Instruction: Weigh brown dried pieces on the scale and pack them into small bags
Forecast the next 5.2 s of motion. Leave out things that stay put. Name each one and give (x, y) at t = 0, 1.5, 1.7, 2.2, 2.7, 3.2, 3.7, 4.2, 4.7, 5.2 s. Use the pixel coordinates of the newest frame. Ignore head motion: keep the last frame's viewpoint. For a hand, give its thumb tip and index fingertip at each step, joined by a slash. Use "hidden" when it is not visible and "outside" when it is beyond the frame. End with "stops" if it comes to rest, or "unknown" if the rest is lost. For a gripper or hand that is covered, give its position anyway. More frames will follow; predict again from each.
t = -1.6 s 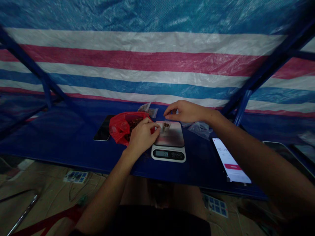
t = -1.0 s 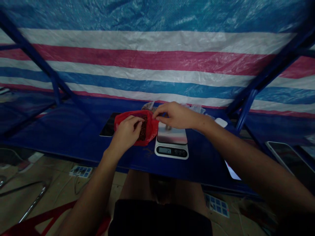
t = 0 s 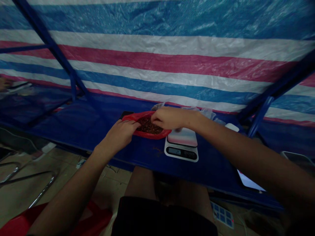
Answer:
red plastic bag of dried pieces: (147, 126) (148, 125) (149, 124) (150, 124) (154, 125) stops
left hand: (130, 130)/(141, 126) (149, 142)/(154, 144) (149, 142)/(154, 144) (149, 142)/(154, 144) (147, 138)/(154, 140) (150, 134)/(154, 133) (149, 128)/(153, 127) (148, 127)/(151, 128) (174, 115)/(179, 116) (181, 120)/(186, 125)
right hand: (155, 125)/(157, 130) (168, 116)/(161, 118) (182, 122)/(177, 123) (181, 123)/(177, 124) (183, 115)/(176, 117) (188, 106)/(186, 109) (191, 108)/(189, 114) (190, 111)/(189, 116) stops

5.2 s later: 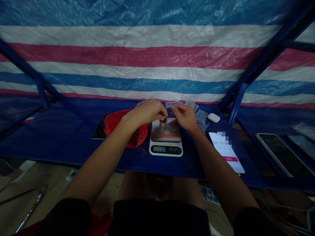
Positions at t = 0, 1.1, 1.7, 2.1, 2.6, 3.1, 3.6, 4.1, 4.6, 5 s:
left hand: (162, 118)/(167, 121) (166, 119)/(171, 120) (166, 117)/(171, 118) (166, 113)/(172, 115) (165, 114)/(166, 113) (165, 118)/(167, 119) (162, 114)/(170, 115) (163, 118)/(169, 113) (134, 128)/(137, 130) (131, 134)/(135, 135)
right hand: (170, 107)/(170, 113) (171, 109)/(169, 113) (169, 108)/(168, 113) (169, 109)/(169, 114) (169, 115)/(164, 111) (170, 113)/(166, 108) (170, 112)/(167, 109) (170, 112)/(167, 111) (170, 113)/(166, 112) (158, 136)/(160, 138)

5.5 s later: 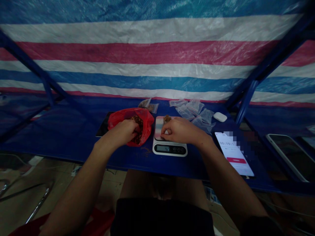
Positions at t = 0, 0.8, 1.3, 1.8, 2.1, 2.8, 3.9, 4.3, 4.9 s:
left hand: (133, 133)/(138, 135) (137, 128)/(139, 129) (138, 123)/(139, 124) (165, 114)/(170, 114) (165, 114)/(171, 114) (163, 113)/(166, 113) (163, 113)/(164, 115) (167, 117)/(167, 119) (161, 116)/(162, 116)
right hand: (163, 134)/(163, 138) (170, 114)/(168, 118) (172, 111)/(170, 115) (173, 110)/(171, 114) (173, 110)/(171, 114) (173, 110)/(172, 114) (174, 110)/(172, 114) (174, 110)/(172, 114) (202, 110)/(197, 108)

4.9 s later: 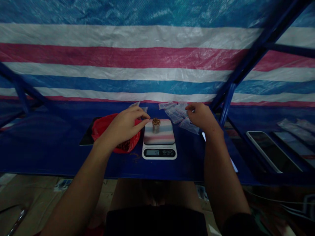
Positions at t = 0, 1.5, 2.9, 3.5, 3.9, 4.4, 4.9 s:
small clear cup: (156, 124) (156, 124) (156, 116) (154, 111) (153, 110) (153, 108) (157, 116)
small clear zip bag: (188, 113) (135, 101) (147, 116) (148, 114) (148, 112) (147, 112) (143, 109)
left hand: (149, 120)/(150, 121) (137, 97)/(130, 85) (155, 123)/(155, 109) (155, 118)/(154, 104) (156, 117)/(155, 102) (155, 115)/(154, 102) (151, 111)/(146, 96)
right hand: (189, 112)/(185, 110) (158, 120)/(157, 108) (155, 120)/(154, 113) (154, 114)/(154, 103) (152, 111)/(154, 102) (154, 112)/(153, 104) (158, 119)/(154, 109)

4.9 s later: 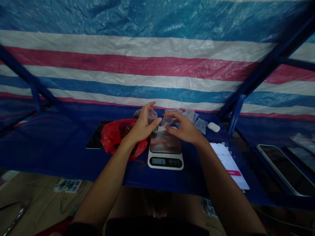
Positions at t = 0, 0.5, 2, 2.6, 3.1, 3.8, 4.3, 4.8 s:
red plastic bag of dried pieces: (123, 138) (123, 138) (119, 140) (119, 143) (121, 143) (125, 141) stops
small clear cup: (164, 123) (163, 133) hidden hidden hidden (162, 136) stops
small clear zip bag: (152, 116) (162, 109) (146, 125) stops
left hand: (160, 119)/(155, 103) (166, 110)/(164, 104) (112, 124)/(112, 127) (97, 143)/(96, 143) (98, 142)/(102, 143) stops
right hand: (166, 127)/(162, 117) (160, 131)/(159, 125) (127, 144)/(124, 141) (131, 138)/(127, 139) (130, 138)/(126, 137) (170, 131)/(164, 133) (166, 133)/(162, 131) (165, 129)/(160, 132)

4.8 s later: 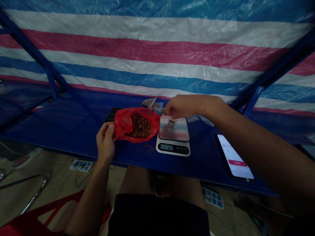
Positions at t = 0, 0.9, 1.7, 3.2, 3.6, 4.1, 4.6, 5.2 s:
left hand: (113, 124)/(116, 127) (118, 125)/(119, 127) stops
right hand: (175, 117)/(170, 120) (146, 124)/(143, 128) (162, 112)/(157, 114) (174, 118)/(169, 122) (174, 117)/(169, 121) (169, 125)/(169, 126) (173, 117)/(172, 120) (141, 131)/(139, 129)

